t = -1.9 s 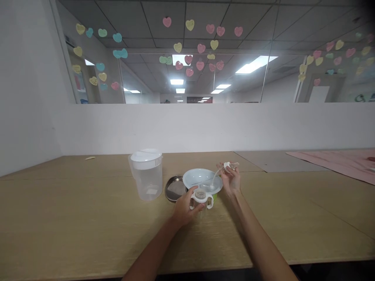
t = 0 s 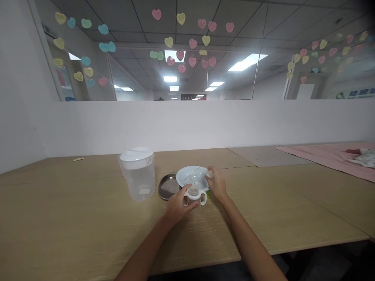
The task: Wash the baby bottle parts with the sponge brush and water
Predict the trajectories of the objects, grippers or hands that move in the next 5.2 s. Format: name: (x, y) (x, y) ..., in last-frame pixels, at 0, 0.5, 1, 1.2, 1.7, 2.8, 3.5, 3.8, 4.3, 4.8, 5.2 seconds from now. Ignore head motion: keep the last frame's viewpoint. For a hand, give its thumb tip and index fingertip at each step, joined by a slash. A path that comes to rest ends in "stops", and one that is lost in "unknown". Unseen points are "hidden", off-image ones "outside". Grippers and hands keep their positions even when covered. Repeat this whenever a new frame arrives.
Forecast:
translucent pitcher with white lid: (138, 173) (138, 173) (138, 172) (138, 171) (138, 171) (159, 171) (161, 171) (161, 171) (160, 171) (166, 165) (170, 171)
white bottle collar ring: (209, 175) (207, 178) (204, 180) (203, 181) stops
left hand: (198, 203)/(191, 186) (199, 203)/(191, 186) (156, 181)/(139, 176) (153, 181)/(126, 180) (152, 182)/(125, 182) (157, 185)/(153, 172) (158, 186)/(157, 172) unknown
right hand: (208, 176)/(206, 170) (207, 180)/(209, 163) (205, 182)/(203, 175) (205, 183)/(201, 180) (202, 180)/(202, 184) (211, 176)/(209, 178) stops

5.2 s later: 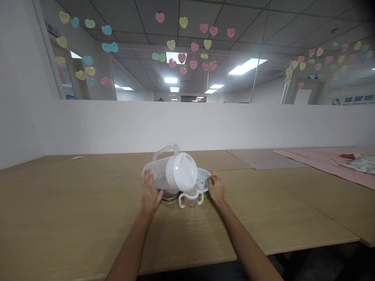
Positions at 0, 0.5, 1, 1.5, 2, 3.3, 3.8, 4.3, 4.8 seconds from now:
translucent pitcher with white lid: (171, 172) (168, 171) (166, 168) (141, 165) (139, 167) (140, 173) stops
left hand: (164, 187)/(153, 174) (163, 186)/(153, 174) (164, 184)/(147, 173) (157, 180)/(129, 177) (154, 180)/(127, 181) (168, 189)/(170, 178) (185, 186)/(189, 179) (190, 186)/(192, 180) (192, 190)/(192, 185)
right hand: (210, 179)/(207, 181) (210, 179)/(207, 181) (210, 179)/(207, 181) (210, 179)/(207, 181) (210, 179)/(207, 181) (214, 185)/(212, 185) (208, 190)/(209, 187) (207, 188)/(208, 188) (213, 187)/(213, 185)

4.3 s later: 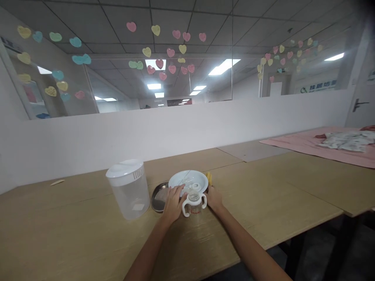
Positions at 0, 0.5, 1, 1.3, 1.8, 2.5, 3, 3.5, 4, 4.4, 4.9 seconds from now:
yellow sponge brush with green handle: (209, 181) (208, 178) (206, 168) (191, 174) (182, 187) (187, 189) (191, 182) (192, 181) (195, 180) (196, 177) (200, 173)
left hand: (185, 194)/(186, 186) (187, 197)/(186, 191) (179, 194)/(180, 188) (174, 197)/(177, 191) (169, 195)/(171, 194) (167, 191)/(168, 188) (168, 190)/(165, 185) (174, 193)/(166, 182) (180, 182)/(174, 170) (182, 190)/(191, 182) (186, 184)/(186, 176)
right hand: (203, 191)/(205, 191) (209, 189)/(209, 187) (215, 180)/(213, 176) (208, 181)/(205, 180) (199, 176)/(202, 185) (204, 177)/(207, 186) (208, 176)/(209, 182) (210, 176)/(211, 181) (212, 176)/(212, 181) (212, 175)/(212, 180) (215, 174)/(214, 179)

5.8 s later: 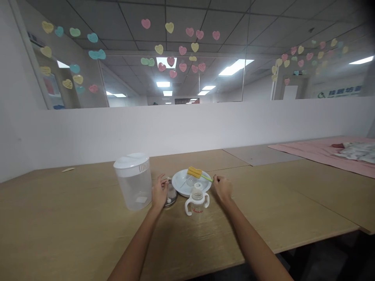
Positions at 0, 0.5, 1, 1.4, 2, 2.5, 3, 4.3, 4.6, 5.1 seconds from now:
yellow sponge brush with green handle: (200, 175) (201, 173) (203, 167) (204, 171) (196, 183) (191, 184) (186, 181) (194, 172) (202, 172) (206, 177)
clear straw with white weight: (169, 187) (168, 197) (167, 194) hidden hidden hidden hidden hidden hidden hidden
clear silicone nipple: hidden hidden (190, 183) (190, 183) (181, 187) (177, 186) (173, 183) (168, 187) (169, 185) hidden
left hand: (167, 183)/(165, 175) (166, 192)/(167, 182) (167, 194)/(169, 186) (161, 198)/(168, 190) (176, 189)/(178, 187) (179, 190)/(179, 182) (173, 181)/(173, 177) (170, 197)/(171, 189) (169, 192)/(171, 186) (170, 188)/(174, 187)
right hand: (216, 176)/(215, 182) (216, 177)/(215, 182) (218, 176)/(216, 174) (220, 177)/(215, 172) (212, 180)/(208, 181) (209, 180)/(204, 181) (207, 179)/(201, 179) (213, 176)/(209, 175) (219, 175)/(214, 174) (218, 177)/(215, 177)

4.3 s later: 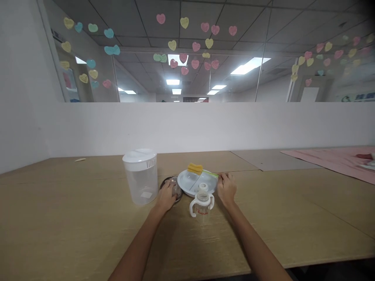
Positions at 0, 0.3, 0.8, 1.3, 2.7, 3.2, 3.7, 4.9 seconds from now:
yellow sponge brush with green handle: (202, 171) (209, 172) (213, 177) (209, 183) (201, 184) (198, 181) (199, 180) (199, 178)
white bottle collar ring: (203, 187) (203, 187) (203, 187) (203, 187) (192, 187) (186, 184) (185, 182) (197, 186)
left hand: (175, 194)/(176, 186) (175, 189)/(176, 183) (176, 185)/(180, 185) (180, 188)/(184, 188) (192, 190)/(192, 192) (186, 185)/(187, 187) (185, 184)/(186, 186) (180, 181)/(182, 180)
right hand: (221, 177)/(216, 175) (227, 177)/(222, 174) (227, 178)/(223, 178) (224, 178)/(222, 182) (218, 180)/(214, 184) (218, 181)/(213, 182) stops

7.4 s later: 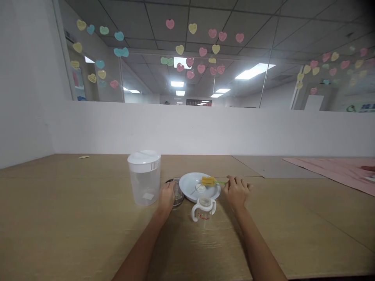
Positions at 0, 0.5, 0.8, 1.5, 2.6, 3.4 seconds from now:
yellow sponge brush with green handle: (214, 182) (208, 185) (206, 190) (205, 189) (204, 189) (207, 184)
left hand: (172, 187)/(177, 182) (185, 188)/(186, 181) (192, 195)/(197, 193) (197, 199)/(201, 197) (199, 201)/(204, 196) (196, 200)/(200, 195)
right hand: (231, 182)/(228, 178) (224, 183)/(221, 181) (223, 186)/(221, 188) (222, 185)/(221, 187) (221, 185)/(219, 187) (223, 182)/(222, 185)

